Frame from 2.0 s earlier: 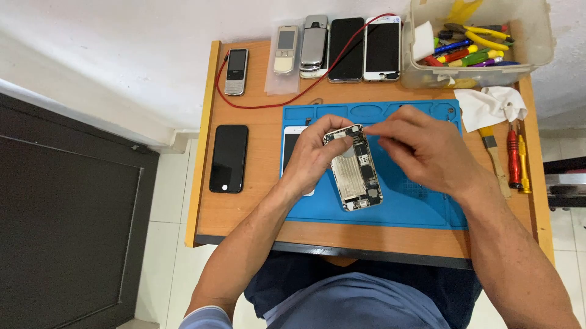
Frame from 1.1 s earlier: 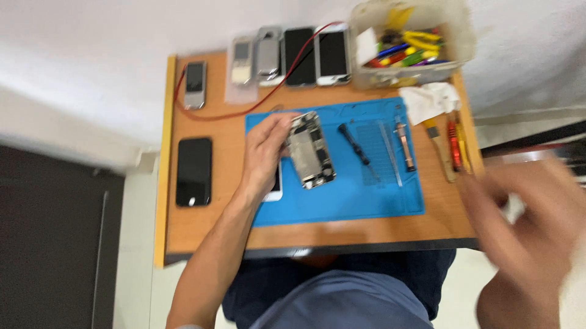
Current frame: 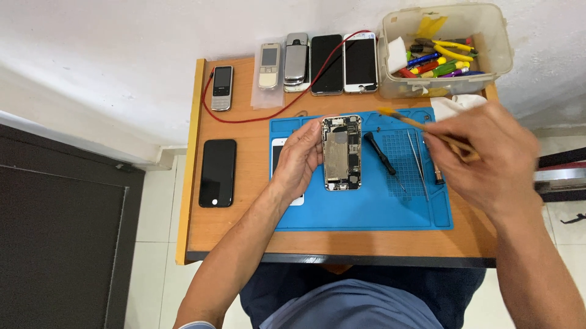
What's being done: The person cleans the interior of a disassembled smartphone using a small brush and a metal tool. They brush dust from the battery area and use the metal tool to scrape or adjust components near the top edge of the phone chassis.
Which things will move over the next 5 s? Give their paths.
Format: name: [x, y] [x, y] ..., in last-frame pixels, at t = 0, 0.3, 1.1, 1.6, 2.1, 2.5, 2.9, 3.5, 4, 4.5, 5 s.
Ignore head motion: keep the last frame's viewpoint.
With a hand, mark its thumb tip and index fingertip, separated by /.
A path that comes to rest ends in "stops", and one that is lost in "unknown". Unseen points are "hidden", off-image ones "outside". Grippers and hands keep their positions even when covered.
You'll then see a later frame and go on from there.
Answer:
opened smartphone chassis: [342, 153] [343, 153] [341, 148] [341, 148] [343, 150] [343, 147] [341, 147] [340, 150] [341, 152] [339, 153] [315, 131]
small wooden brush with yellow bristles: [428, 133] [390, 127] [386, 123] [353, 144] [348, 179] [357, 171] [385, 125] [381, 128] [377, 140] [379, 129] [398, 136]
left hand: [317, 124]/[336, 119] [318, 123]/[336, 118] [307, 118]/[335, 111] [302, 116]/[335, 109] [309, 122]/[334, 112] [317, 124]/[336, 112] [318, 124]/[333, 111] [324, 129]/[330, 111] [319, 126]/[330, 112] [321, 128]/[329, 112] [286, 116]/[284, 102]
right hand: [427, 130]/[431, 129] [391, 131]/[388, 123] [391, 131]/[386, 121] [347, 141]/[341, 141] [347, 183]/[350, 188] [359, 166]/[356, 168] [385, 130]/[384, 125] [380, 136]/[378, 127] [377, 146]/[374, 139] [377, 133]/[375, 123] [375, 135]/[374, 142]

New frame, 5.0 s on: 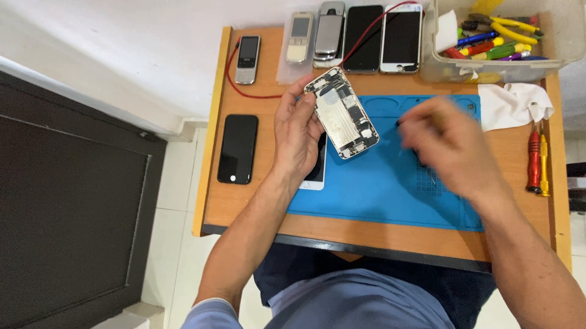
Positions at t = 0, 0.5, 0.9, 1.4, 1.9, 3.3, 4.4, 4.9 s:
opened smartphone chassis: [342, 113] [364, 97] [358, 97] [356, 97] [357, 100] [350, 129] [360, 136] [352, 129]
small wooden brush with yellow bristles: [437, 126] [428, 149] [424, 151] [422, 152] [421, 153] [469, 128] [415, 112] [374, 168]
left hand: [312, 96]/[311, 79] [367, 131]/[356, 100] [370, 134]/[359, 102] [368, 135]/[358, 105] [364, 132]/[358, 110] [312, 98]/[379, 97] [320, 103]/[391, 110] [305, 96]/[380, 91]
right hand: [411, 123]/[408, 131] [392, 123]/[389, 147] [386, 127]/[386, 151] [384, 129]/[386, 151] [385, 130]/[387, 150] [479, 129]/[437, 119] [422, 135]/[405, 104] [374, 173]/[358, 166]

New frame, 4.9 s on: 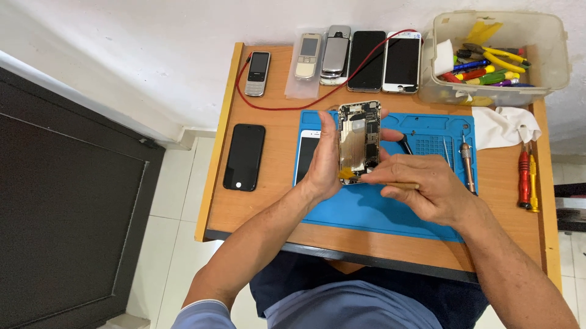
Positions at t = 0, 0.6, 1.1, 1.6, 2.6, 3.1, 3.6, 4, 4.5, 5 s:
opened smartphone chassis: [359, 143] [370, 152] [360, 144] [353, 138] [358, 142] [359, 142] [362, 147] [369, 155] stops
small wooden brush with yellow bristles: [380, 180] [408, 141] [443, 121] [396, 160] [375, 166] [385, 192] [389, 172] [453, 164] [438, 163] [407, 193]
left hand: [316, 110]/[385, 109] [339, 122]/[397, 125] [329, 114]/[386, 132] [322, 108]/[376, 106] [322, 112]/[383, 113] [318, 110]/[384, 116] [333, 110]/[394, 143] [365, 126]/[377, 133] [359, 124]/[374, 132] [363, 130]/[380, 135]
right hand: [380, 184]/[365, 177] [423, 142]/[406, 134] [452, 120]/[437, 117] [396, 173]/[391, 159] [380, 182]/[367, 163] [382, 197]/[367, 191] [394, 180]/[378, 168] [463, 148]/[440, 161] [435, 145]/[427, 165] [391, 187]/[424, 199]

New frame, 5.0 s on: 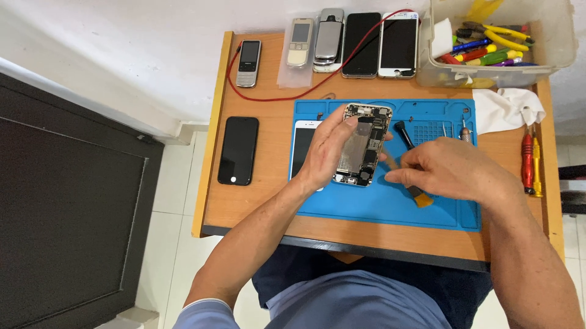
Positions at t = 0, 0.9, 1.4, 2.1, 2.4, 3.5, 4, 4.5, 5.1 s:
small wooden brush with yellow bristles: [406, 181] [401, 182] [401, 182] [485, 146] [503, 119] stops
metal tweezers: [449, 131] [449, 131] [449, 131] [449, 131] [449, 131] [403, 130] [424, 97] [423, 100] [430, 104]
left hand: [357, 118]/[375, 122] [351, 122]/[355, 118] [351, 123]/[357, 116] [352, 122]/[356, 121] [350, 117]/[354, 126] [354, 121]/[356, 123] [351, 120]/[354, 109] [348, 119]/[355, 103] [348, 121]/[359, 106]
right hand: [388, 175]/[422, 186] [445, 160]/[467, 168] [406, 185]/[425, 176] [486, 157]/[500, 163] [447, 158]/[463, 159] [423, 148]/[396, 154] [413, 118]/[393, 110] [399, 125]/[392, 119] [398, 126]/[398, 119]

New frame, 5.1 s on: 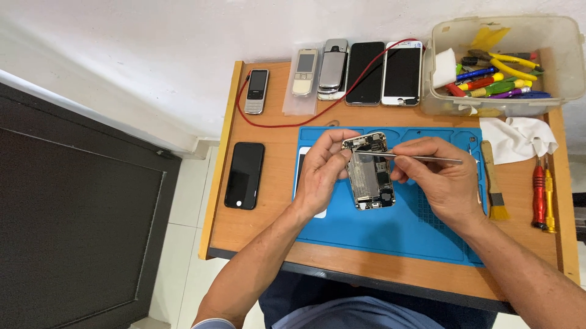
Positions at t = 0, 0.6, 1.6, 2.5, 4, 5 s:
left hand: [347, 152]/[358, 138] [348, 155]/[359, 136] [351, 155]/[362, 137] [353, 158]/[366, 140] [355, 158]/[363, 146] [358, 158]/[364, 148]

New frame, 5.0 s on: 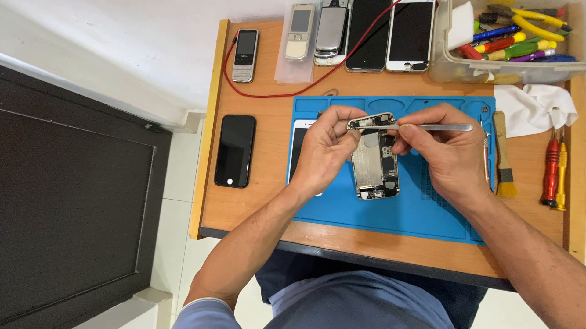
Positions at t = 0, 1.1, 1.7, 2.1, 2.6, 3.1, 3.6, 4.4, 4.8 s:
metal tweezers: [414, 127] [474, 113] [424, 132] stops
right hand: [401, 125]/[401, 123] [449, 111]/[452, 106] [409, 131]/[404, 125] [403, 133]/[399, 127] stops

